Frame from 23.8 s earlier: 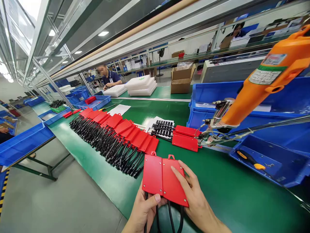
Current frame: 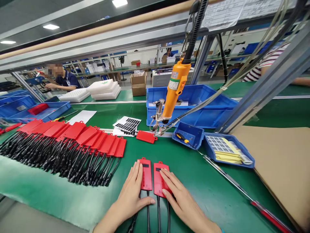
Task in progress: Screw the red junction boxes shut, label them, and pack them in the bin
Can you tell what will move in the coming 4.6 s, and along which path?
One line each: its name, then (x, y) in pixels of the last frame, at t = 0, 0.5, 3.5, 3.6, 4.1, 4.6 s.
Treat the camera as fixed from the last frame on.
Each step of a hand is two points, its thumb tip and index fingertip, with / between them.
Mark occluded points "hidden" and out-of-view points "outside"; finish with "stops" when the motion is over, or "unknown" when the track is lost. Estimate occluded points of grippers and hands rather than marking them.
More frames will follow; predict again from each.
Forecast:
left hand: (153, 200)/(143, 164) (150, 190)/(151, 170) unknown
right hand: (164, 188)/(159, 171) (155, 195)/(155, 175) unknown

